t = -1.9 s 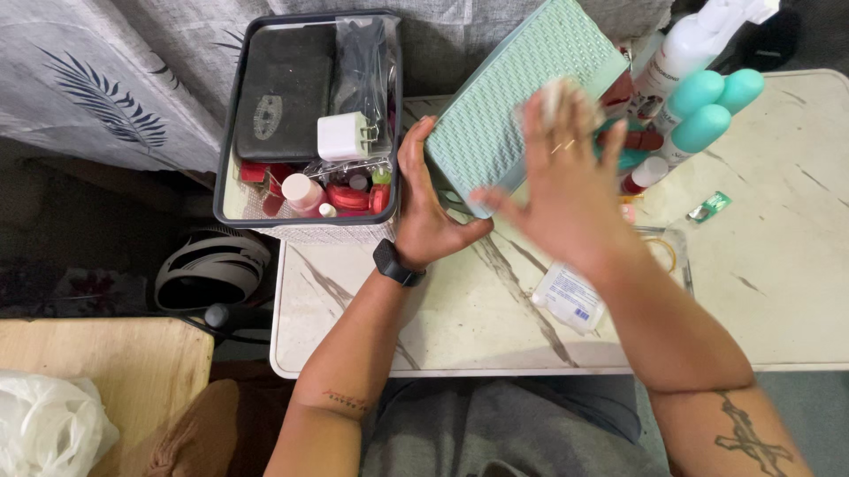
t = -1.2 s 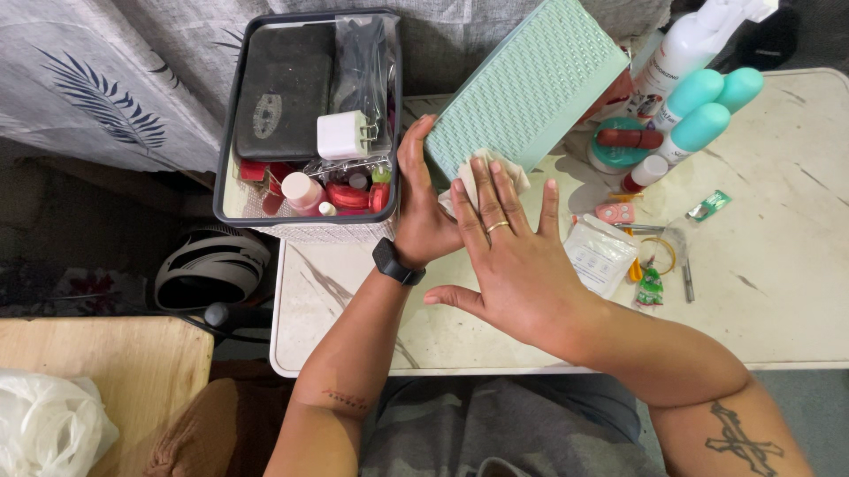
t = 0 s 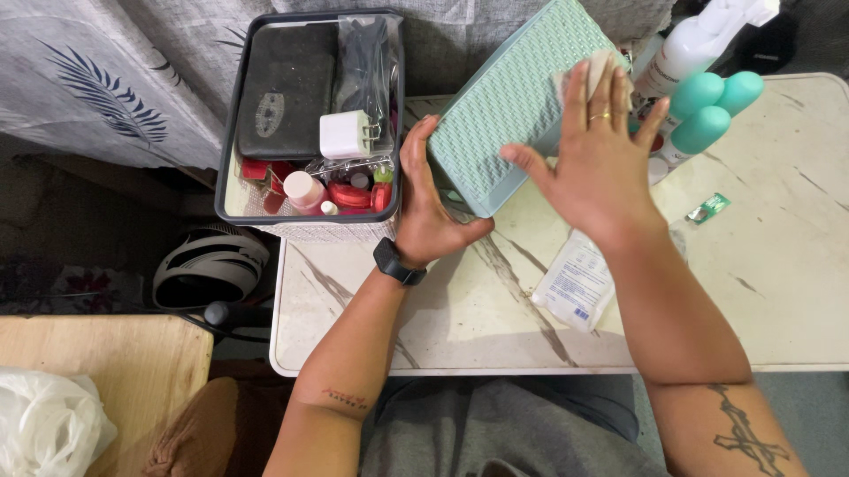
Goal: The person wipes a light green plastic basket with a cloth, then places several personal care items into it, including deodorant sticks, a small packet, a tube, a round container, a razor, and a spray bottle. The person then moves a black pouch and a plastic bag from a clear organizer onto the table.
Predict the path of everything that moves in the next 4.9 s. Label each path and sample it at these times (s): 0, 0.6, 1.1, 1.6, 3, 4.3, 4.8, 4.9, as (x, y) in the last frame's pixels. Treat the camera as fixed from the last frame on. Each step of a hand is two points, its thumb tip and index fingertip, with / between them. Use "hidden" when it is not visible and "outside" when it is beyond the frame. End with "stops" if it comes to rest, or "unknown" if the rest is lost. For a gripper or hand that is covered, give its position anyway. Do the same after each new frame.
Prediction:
white wiping cloth: (597, 70) (491, 187) (492, 180) (576, 89) (497, 163) (594, 75) (490, 167) (487, 167)
left hand: (484, 215)/(426, 121) (486, 197)/(426, 124) (488, 197)/(425, 124) (485, 213)/(427, 121) (490, 194)/(426, 121) (486, 215)/(426, 123) (492, 202)/(422, 123) (492, 203)/(423, 123)
right hand: (505, 152)/(589, 64) (429, 302)/(469, 190) (435, 289)/(478, 182) (488, 170)/(565, 81) (430, 284)/(470, 170) (503, 160)/(581, 70) (433, 287)/(465, 173) (431, 290)/(463, 175)

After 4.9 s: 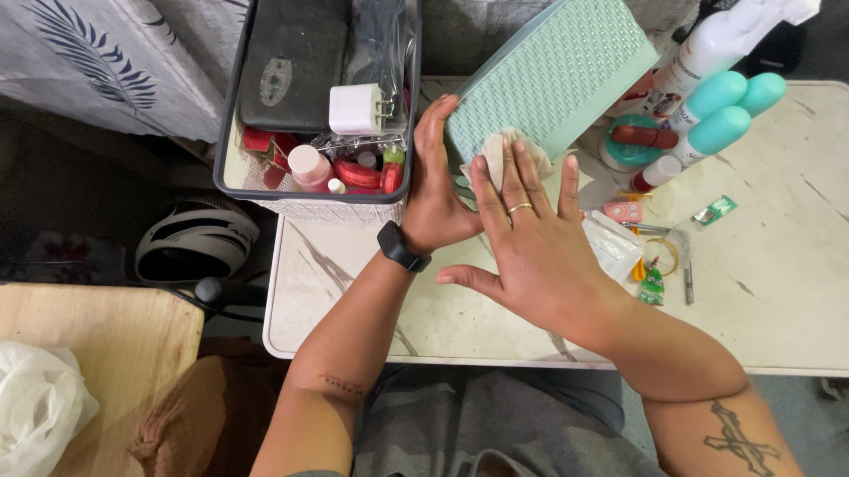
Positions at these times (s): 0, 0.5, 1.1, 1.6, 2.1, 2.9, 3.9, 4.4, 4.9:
white wiping cloth: (509, 152) (522, 127) (656, 30) (560, 89) (497, 146) (579, 70) (510, 141) (504, 143) (565, 81)
right hand: (442, 278)/(483, 160) (457, 243)/(503, 129) (551, 102)/(644, 22) (481, 190)/(539, 85) (442, 265)/(475, 150) (505, 163)/(565, 64) (455, 263)/(481, 150) (455, 266)/(475, 152) (501, 182)/(547, 77)

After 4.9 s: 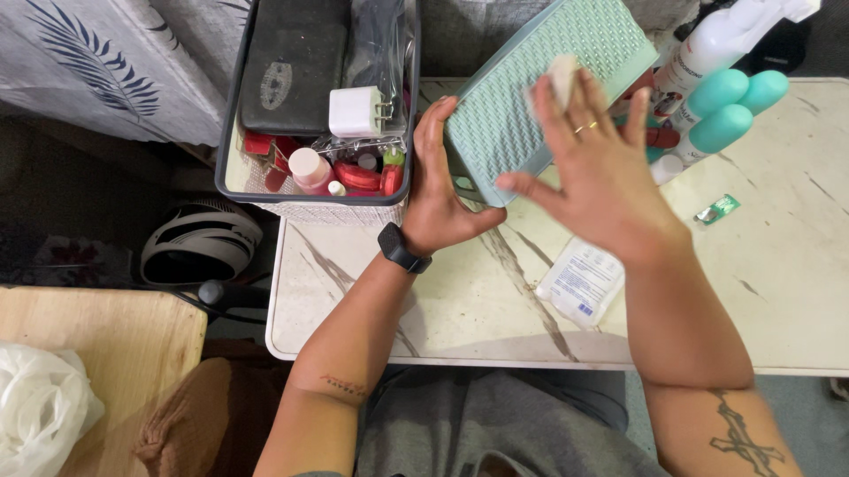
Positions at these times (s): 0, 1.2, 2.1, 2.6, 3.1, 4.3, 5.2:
white wiping cloth: (562, 80) (496, 150) (520, 113) (640, 33) (592, 85) (527, 116) (600, 64)
left hand: (498, 203)/(443, 103) (502, 184)/(441, 102) (507, 212)/(440, 106) (497, 206)/(444, 102) (497, 203)/(442, 104) (500, 209)/(441, 104) (497, 203)/(444, 102)
right hand: (500, 181)/(545, 76) (444, 274)/(467, 157) (477, 222)/(500, 115) (547, 120)/(624, 28) (498, 178)/(576, 79) (466, 228)/(508, 113) (513, 159)/(585, 58)

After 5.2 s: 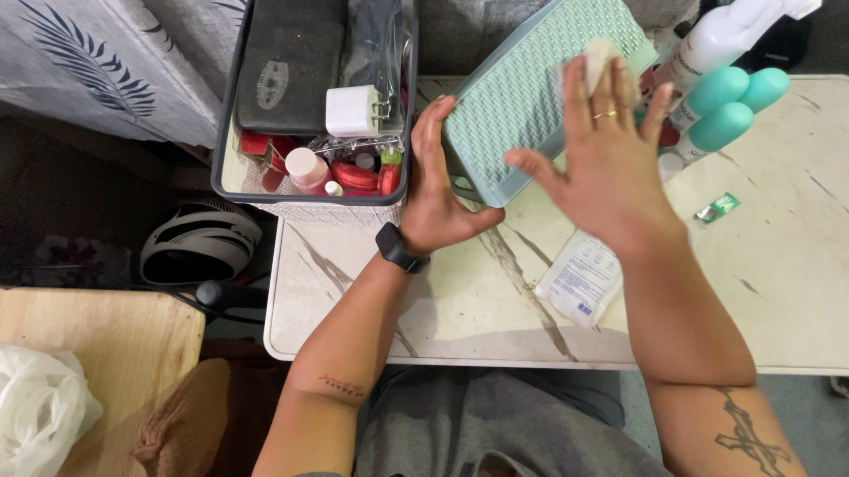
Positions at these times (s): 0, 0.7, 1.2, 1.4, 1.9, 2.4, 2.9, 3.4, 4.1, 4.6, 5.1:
light green plastic basket: (543, 89) (553, 79) (537, 86) (538, 86) (538, 86) (557, 100) (557, 103) (554, 100) (549, 105) (555, 95) (550, 96)
white wiping cloth: (597, 64) (505, 130) (546, 73) (604, 38) (623, 40) (411, 199) (454, 159) (540, 98) (639, 18) (519, 139) (512, 167)
left hand: (494, 202)/(441, 101) (507, 193)/(442, 100) (495, 201)/(440, 102) (494, 203)/(439, 100) (491, 203)/(437, 101) (513, 188)/(497, 124) (527, 229)/(512, 144) (520, 209)/(484, 124) (516, 218)/(472, 120) (513, 215)/(462, 120) (517, 204)/(469, 123)
right hand: (510, 159)/(582, 58) (446, 253)/(476, 136) (482, 179)/(529, 72) (521, 132)/(586, 30) (524, 128)/(605, 34) (412, 293)/(399, 230) (441, 245)/(437, 186) (482, 211)/(524, 106) (567, 100)/(622, 1) (474, 260)/(496, 151) (475, 278)/(487, 181)

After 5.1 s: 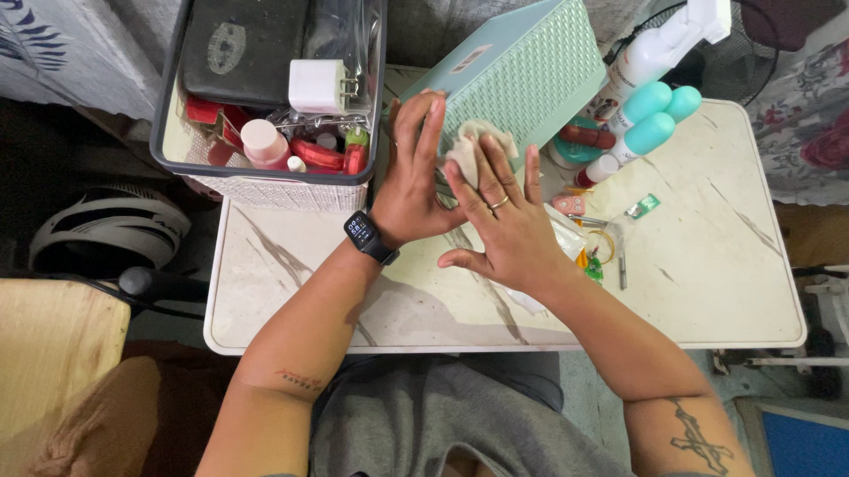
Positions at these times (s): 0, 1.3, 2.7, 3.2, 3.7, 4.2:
white wiping cloth: (475, 151) (575, 82) (570, 76) (603, 38) (520, 122) (472, 162)
right hand: (435, 263)/(450, 165) (509, 171)/(562, 80) (516, 156)/(557, 73) (535, 112)/(589, 37) (458, 226)/(502, 128) (433, 275)/(456, 174)

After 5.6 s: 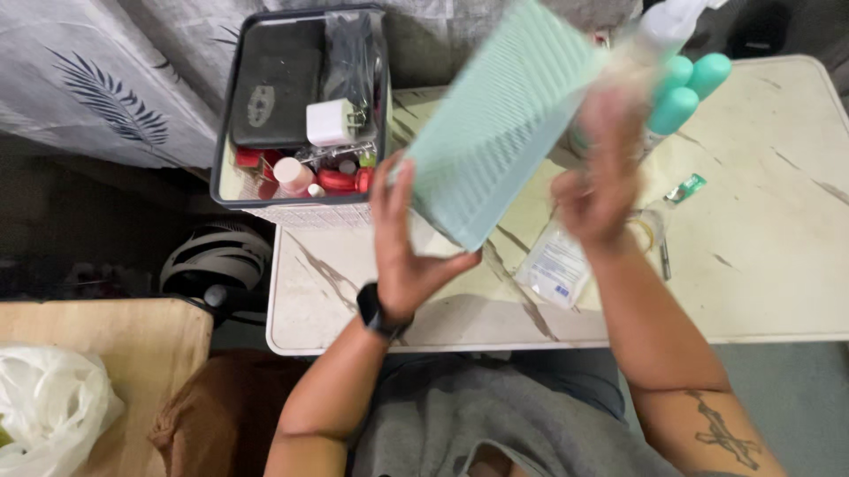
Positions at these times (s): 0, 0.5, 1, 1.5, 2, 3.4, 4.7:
light green plastic basket: (501, 130) (481, 196) (475, 189) (468, 182) stops
white wiping cloth: (626, 73) (588, 100) (549, 97) (462, 208) (351, 205) (371, 209) (371, 207)
teal-capped deodorant: (666, 117) (666, 117) (666, 117) (666, 117) (643, 124) (503, 142) (495, 139)
teal-capped deodorant: (671, 77) (671, 77) (671, 77) (671, 77) (671, 77) (671, 77) (656, 112)
left hand: (483, 253)/(406, 165) (410, 258)/(409, 236) (418, 260)/(420, 235) (470, 239)/(456, 168) (357, 206)/(332, 195) (378, 218)/(363, 194) (377, 216)/(362, 192)
right hand: (560, 174)/(604, 97) (549, 131)/(610, 75) (517, 142)/(558, 82) (481, 225)/(479, 176) (648, 125)/(683, 100) (515, 142)/(544, 88) (654, 116)/(688, 90)

